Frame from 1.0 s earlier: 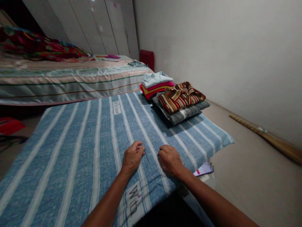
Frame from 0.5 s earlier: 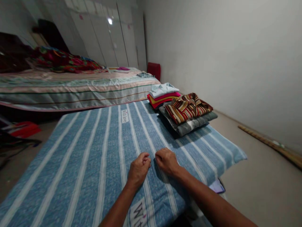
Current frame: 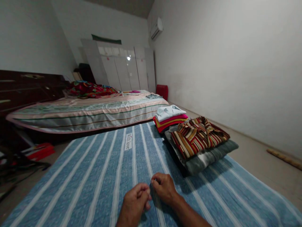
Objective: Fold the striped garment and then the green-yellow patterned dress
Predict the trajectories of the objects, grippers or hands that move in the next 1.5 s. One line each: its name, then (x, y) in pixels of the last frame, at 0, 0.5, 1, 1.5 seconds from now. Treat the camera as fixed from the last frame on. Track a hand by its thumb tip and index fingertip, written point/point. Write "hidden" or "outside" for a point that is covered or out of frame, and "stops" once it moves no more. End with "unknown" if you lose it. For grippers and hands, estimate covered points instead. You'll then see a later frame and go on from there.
brown and red striped garment: (199, 135) (202, 133) (203, 135) (91, 135)
left hand: (152, 193)/(150, 197) (194, 125)/(192, 120) (201, 133)/(201, 131) (80, 150)/(75, 158)

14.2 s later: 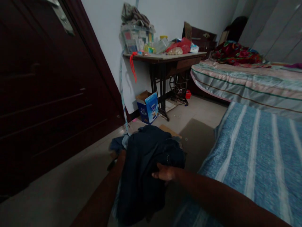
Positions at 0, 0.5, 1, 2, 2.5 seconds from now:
dark blue jeans: (147, 167) (151, 166) (158, 158) hidden hidden
right hand: (151, 178)/(155, 167) (157, 190)/(156, 167) (162, 181)/(160, 177) unknown

